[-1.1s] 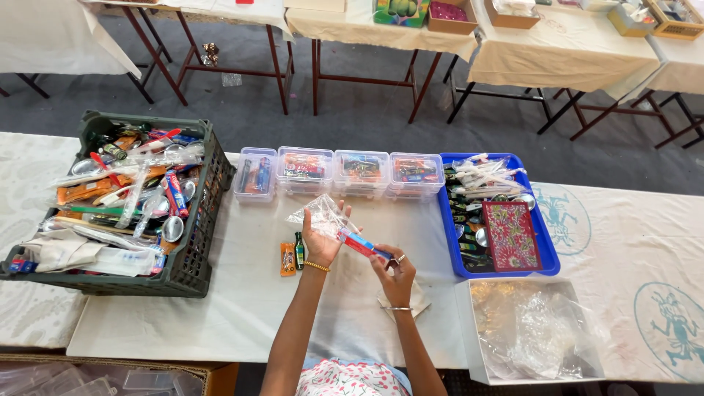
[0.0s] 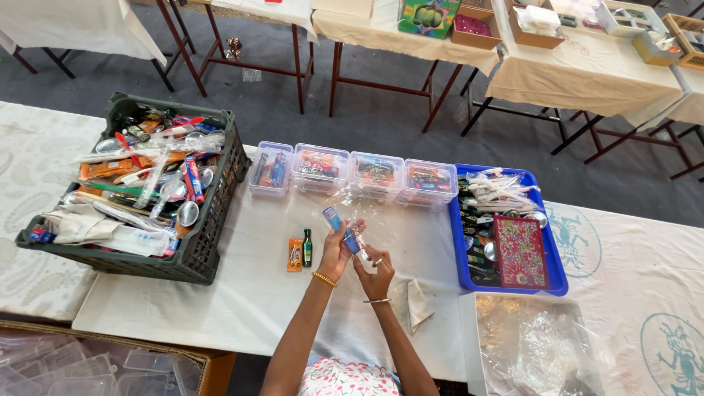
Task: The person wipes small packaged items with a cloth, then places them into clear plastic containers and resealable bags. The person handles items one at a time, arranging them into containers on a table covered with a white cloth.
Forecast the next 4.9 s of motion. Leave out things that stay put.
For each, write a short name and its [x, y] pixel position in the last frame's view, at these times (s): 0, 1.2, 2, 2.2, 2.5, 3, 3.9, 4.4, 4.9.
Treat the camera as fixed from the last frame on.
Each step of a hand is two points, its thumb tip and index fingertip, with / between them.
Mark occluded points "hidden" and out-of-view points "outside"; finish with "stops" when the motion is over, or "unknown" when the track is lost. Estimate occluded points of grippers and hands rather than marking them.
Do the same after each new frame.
clear resealable plastic bag: [354, 211] [347, 223] [345, 226] [297, 215] [288, 220] [308, 212] [339, 208] [326, 215] [308, 211]
red and blue toothpaste tube: [344, 232] [336, 236] [324, 237] [286, 228] [271, 230] [292, 225] [325, 224] [311, 227] [294, 225]
small dark green bottle: [307, 249] [307, 249] [307, 249] [307, 249] [325, 248] [353, 248] [347, 221] [315, 213] [294, 211]
small orange sachet: [295, 254] [295, 254] [295, 254] [295, 254] [295, 254] [295, 254] [295, 254] [295, 254] [335, 246]
left hand: [344, 223]/[351, 219] [345, 234]/[346, 224] [341, 239]/[345, 234] [304, 226]/[303, 221] [290, 227]/[288, 221] [305, 219]/[307, 212] [339, 224]/[340, 216] [329, 225]/[329, 216] [312, 223]/[311, 216]
right hand: [355, 256]/[363, 243] [356, 255]/[351, 255] [345, 256]/[345, 248] [338, 246]/[335, 244] [310, 268]/[306, 255] [347, 248]/[351, 236] [367, 234]/[375, 229] [351, 236]/[353, 231] [302, 272]/[307, 246]

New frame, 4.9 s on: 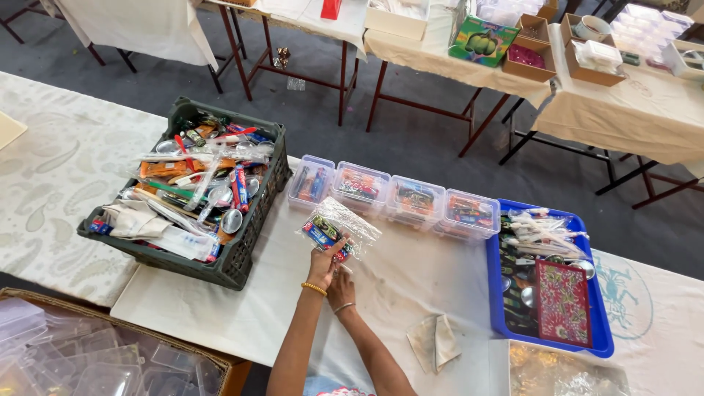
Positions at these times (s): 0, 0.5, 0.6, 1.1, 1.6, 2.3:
clear resealable plastic bag: [341, 229] [348, 233] [352, 232] [376, 236] [386, 241] [397, 264]
red and blue toothpaste tube: [326, 241] [332, 244] [338, 243] [359, 246] [371, 251] [379, 267]
small dark green bottle: [330, 230] [340, 235] [346, 235] [370, 242] [383, 247] [397, 278]
small orange sachet: [386, 273] [411, 267] [437, 271] [508, 360] [523, 392] [534, 395]
left hand: [344, 241]/[343, 234] [351, 239]/[350, 233] [355, 238]/[356, 232] [377, 247]/[378, 239] [391, 257]/[391, 250] [390, 261]/[397, 261]
right hand: [326, 287]/[334, 261] [411, 273]/[411, 268] [427, 267]/[424, 261] [414, 261]/[417, 257] [406, 254]/[413, 244] [407, 269]/[414, 248]

